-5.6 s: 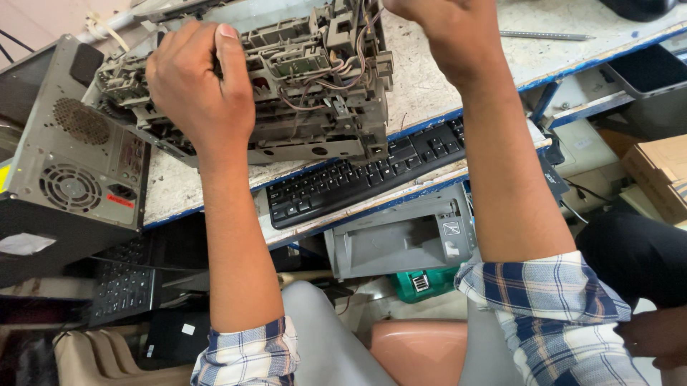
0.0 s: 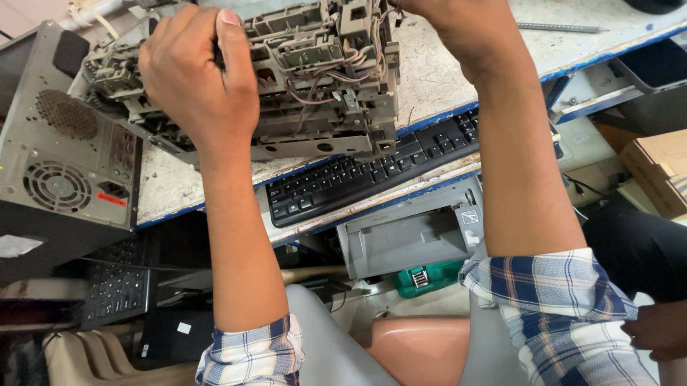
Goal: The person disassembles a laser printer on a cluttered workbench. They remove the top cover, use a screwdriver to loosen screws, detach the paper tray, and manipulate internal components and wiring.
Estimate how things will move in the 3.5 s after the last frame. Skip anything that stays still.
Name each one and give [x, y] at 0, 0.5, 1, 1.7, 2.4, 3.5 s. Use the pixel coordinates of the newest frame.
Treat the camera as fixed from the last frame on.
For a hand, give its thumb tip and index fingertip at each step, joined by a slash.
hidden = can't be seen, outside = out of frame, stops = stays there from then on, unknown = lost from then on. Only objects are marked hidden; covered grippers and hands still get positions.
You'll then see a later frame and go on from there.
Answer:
left hand: [223, 22]/[231, 40] [222, 17]/[232, 34] [219, 20]/[227, 31] stops

